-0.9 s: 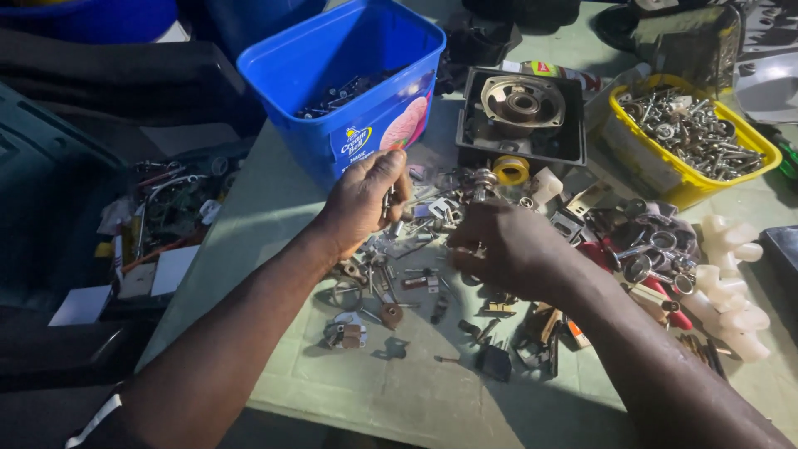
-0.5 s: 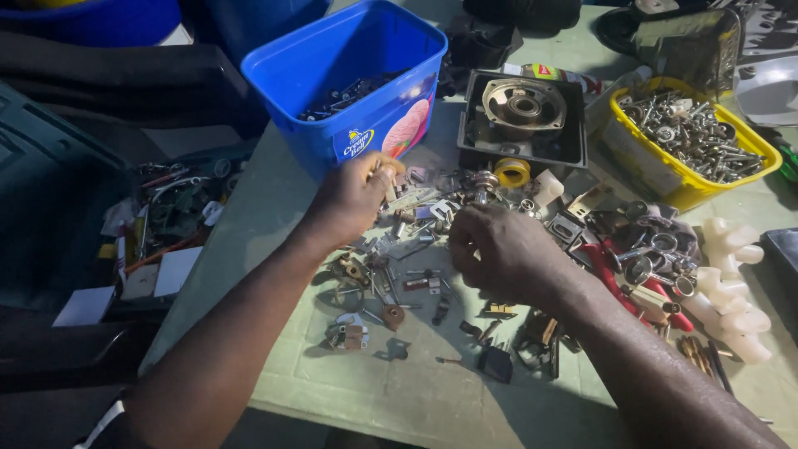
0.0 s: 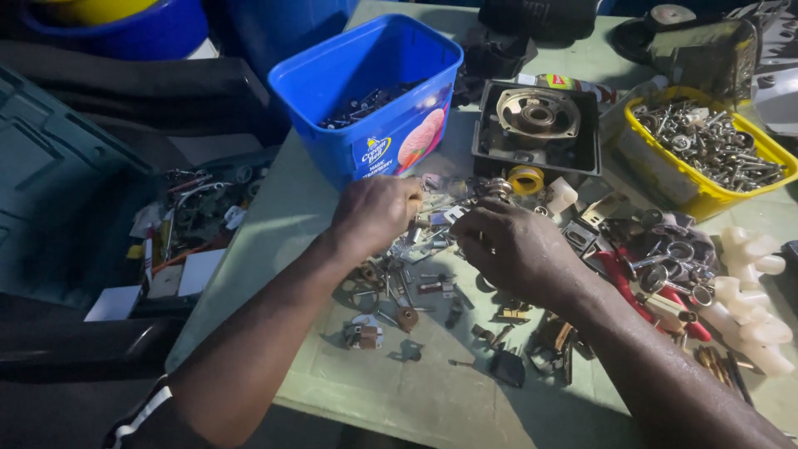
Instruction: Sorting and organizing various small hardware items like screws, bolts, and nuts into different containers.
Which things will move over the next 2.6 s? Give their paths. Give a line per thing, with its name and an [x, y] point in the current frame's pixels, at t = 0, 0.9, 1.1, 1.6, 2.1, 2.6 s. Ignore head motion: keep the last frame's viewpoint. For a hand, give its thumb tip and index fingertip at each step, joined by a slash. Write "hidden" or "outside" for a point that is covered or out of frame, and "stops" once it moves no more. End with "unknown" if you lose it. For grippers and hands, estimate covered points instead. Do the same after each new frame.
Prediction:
bunch of small metal screws: [415, 203] [403, 184] [431, 220] [437, 203] [352, 18] hidden
left hand: [416, 203]/[416, 207] [420, 196]/[421, 196] [435, 205]/[444, 207] [451, 214]/[458, 212] [382, 55]/[379, 43] [444, 178]/[450, 184]
right hand: [465, 243]/[463, 237] [485, 210]/[478, 202] [469, 221]/[462, 219] [459, 219]/[461, 215] [504, 201]/[496, 210] [524, 209]/[523, 211]

